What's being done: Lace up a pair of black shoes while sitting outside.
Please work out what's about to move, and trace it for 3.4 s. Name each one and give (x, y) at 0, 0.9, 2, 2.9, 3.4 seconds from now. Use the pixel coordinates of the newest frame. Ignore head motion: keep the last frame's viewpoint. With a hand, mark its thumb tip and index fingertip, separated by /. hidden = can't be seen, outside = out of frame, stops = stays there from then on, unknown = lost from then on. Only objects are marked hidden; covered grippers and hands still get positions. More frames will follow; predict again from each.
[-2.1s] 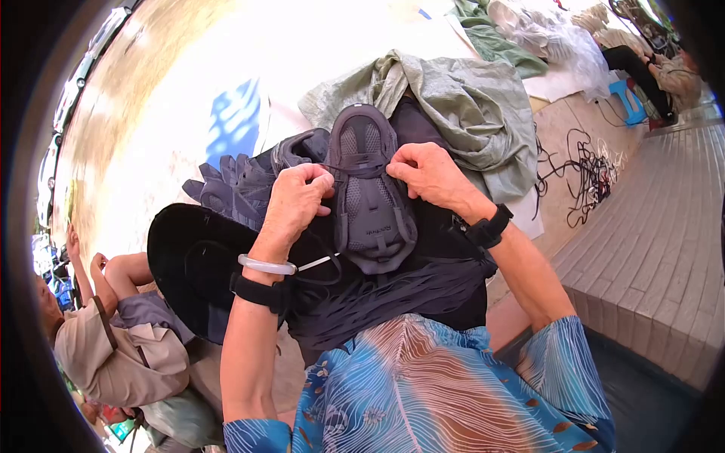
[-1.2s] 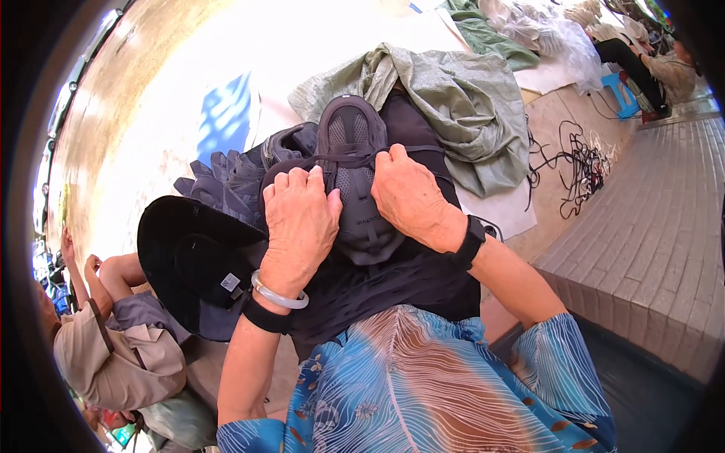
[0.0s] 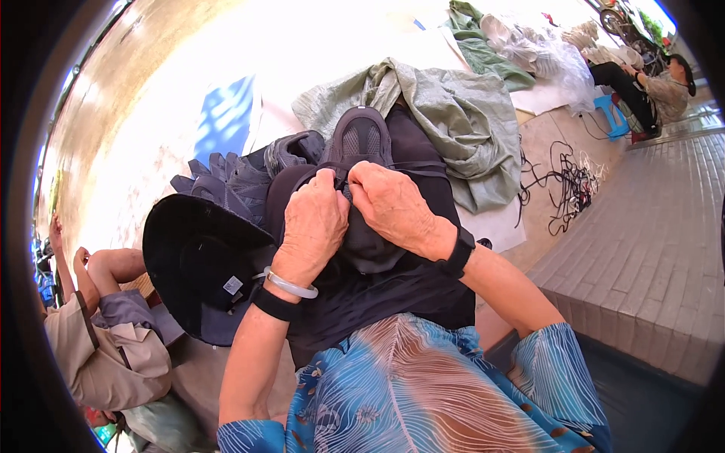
black sneaker: (358, 187) (366, 193) (388, 195) (372, 192) (372, 190)
black shoelace: (343, 177) (351, 169) (420, 233) (361, 177) (366, 181)
left hand: (340, 195)/(331, 179) (334, 187)/(327, 179) (479, 384)/(476, 365) (365, 224)/(369, 249) (370, 250)/(358, 283)
right hand: (352, 189)/(356, 182) (361, 190)/(366, 197) (478, 295)/(462, 310) (379, 182)/(382, 176) (398, 170)/(408, 172)

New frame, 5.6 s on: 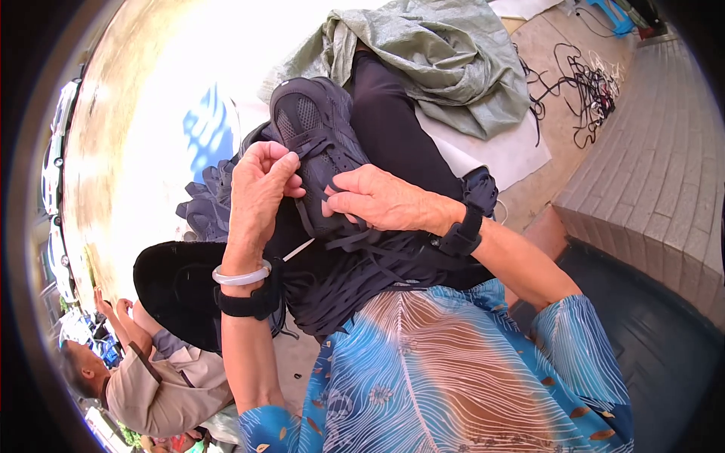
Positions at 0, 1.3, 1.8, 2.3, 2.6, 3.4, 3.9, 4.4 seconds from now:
black shoelace: (318, 153) (314, 144) (316, 146) (316, 150) (320, 151) (314, 154) (317, 172) (325, 199)
left hand: (296, 153)/(289, 153) (303, 157)/(298, 149) (303, 158)/(297, 152) (298, 155)/(304, 167) (297, 153)/(302, 164) (290, 173)/(301, 175) (317, 229)/(336, 241) (361, 266)/(373, 286)
right hand: (331, 206)/(336, 218) (350, 185)/(332, 152) (349, 186)/(323, 155) (345, 201)/(345, 188) (344, 216)/(361, 209) (346, 261)/(356, 253) (352, 231)/(347, 228) (326, 207)/(317, 218)

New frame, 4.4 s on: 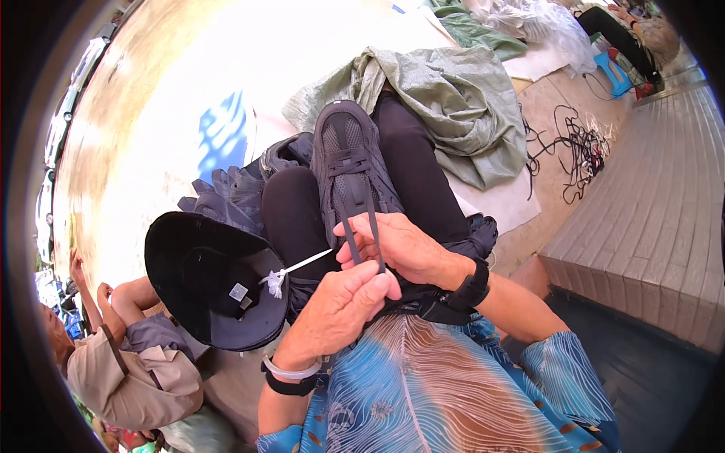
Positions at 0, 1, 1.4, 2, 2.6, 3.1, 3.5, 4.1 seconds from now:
black shoelace: (358, 215) (364, 179) (355, 178) stops
right hand: (355, 223)/(341, 234) (481, 139)/(476, 143) (454, 219)/(444, 214) (431, 229)/(429, 223) (437, 231)/(424, 222) (436, 220)/(430, 204) (429, 227)/(429, 222) (397, 181)/(397, 179)

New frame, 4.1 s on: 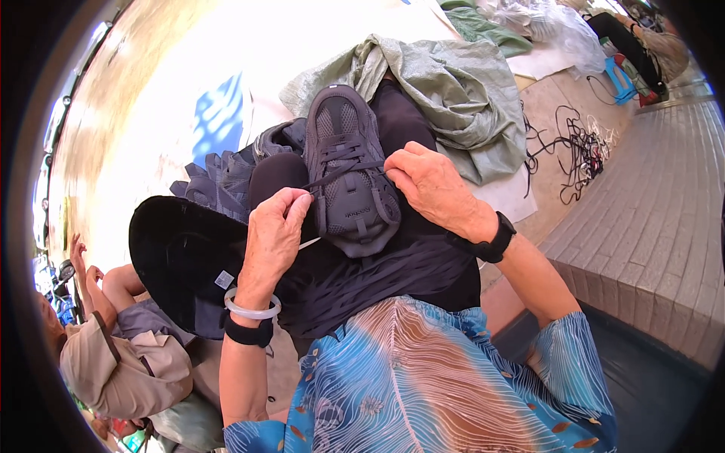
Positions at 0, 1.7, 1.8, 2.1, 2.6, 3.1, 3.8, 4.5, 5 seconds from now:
black shoelace: (348, 165) (346, 160) (346, 159) (349, 162) (344, 161) (346, 159) (342, 152) (343, 154) (349, 157)
left hand: (305, 197)/(303, 197) (316, 168)/(312, 179) (316, 167)/(311, 176) (321, 170)/(318, 183) (316, 175)/(317, 187) (325, 179)/(320, 183) (320, 168)/(314, 177) (314, 170)/(309, 173) (313, 177)/(312, 172)
right hand: (393, 170)/(393, 168) (373, 186)/(389, 168) (372, 190)/(387, 172) (388, 178)/(385, 162) (381, 180)/(378, 172) (348, 188)/(348, 180) (338, 181)/(342, 168) (329, 180)/(334, 174) (334, 185)/(341, 181)

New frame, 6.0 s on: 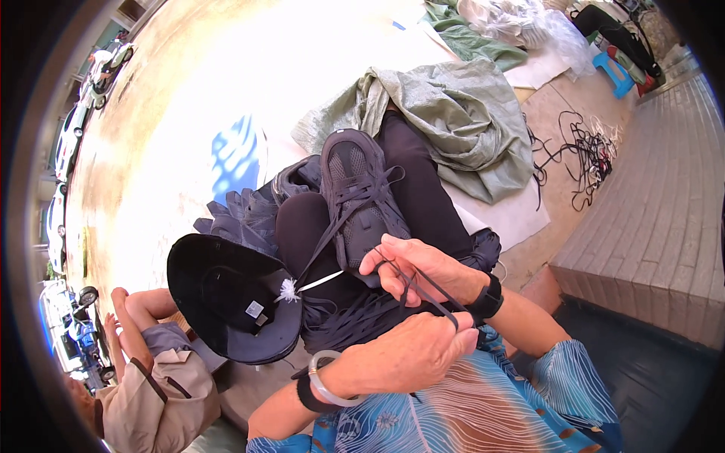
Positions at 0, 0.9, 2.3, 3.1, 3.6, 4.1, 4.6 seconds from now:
black shoelace: (391, 255) (380, 269) (359, 206) (359, 203) (358, 198) stops
left hand: (472, 338)/(456, 345) (357, 233)/(395, 247) (369, 251)/(358, 248) (354, 231)/(357, 243) (337, 199)/(334, 196) (333, 214)/(325, 203) (339, 206)/(335, 204)
right hand: (381, 236)/(365, 272) (394, 427)/(395, 416) (365, 306)/(366, 303) (367, 238)/(366, 251) (357, 242)/(357, 254) stops

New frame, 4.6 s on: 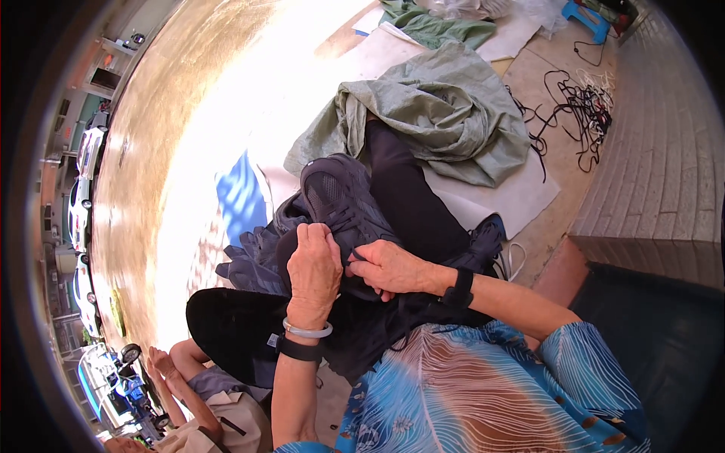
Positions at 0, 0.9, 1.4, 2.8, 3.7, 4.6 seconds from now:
black shoelace: (343, 220) (342, 221) (343, 223) (343, 226) (337, 243) (344, 233)
left hand: (329, 234)/(326, 232) (332, 248)/(324, 245) (338, 242)/(331, 243) (350, 276)/(356, 267) (211, 391)/(226, 399) (318, 257)/(312, 245)
right hand: (352, 266)/(352, 275) (353, 266)/(353, 278) (365, 267)/(365, 285) (377, 345)/(376, 333) (415, 194)/(414, 203) (375, 222)/(372, 212)

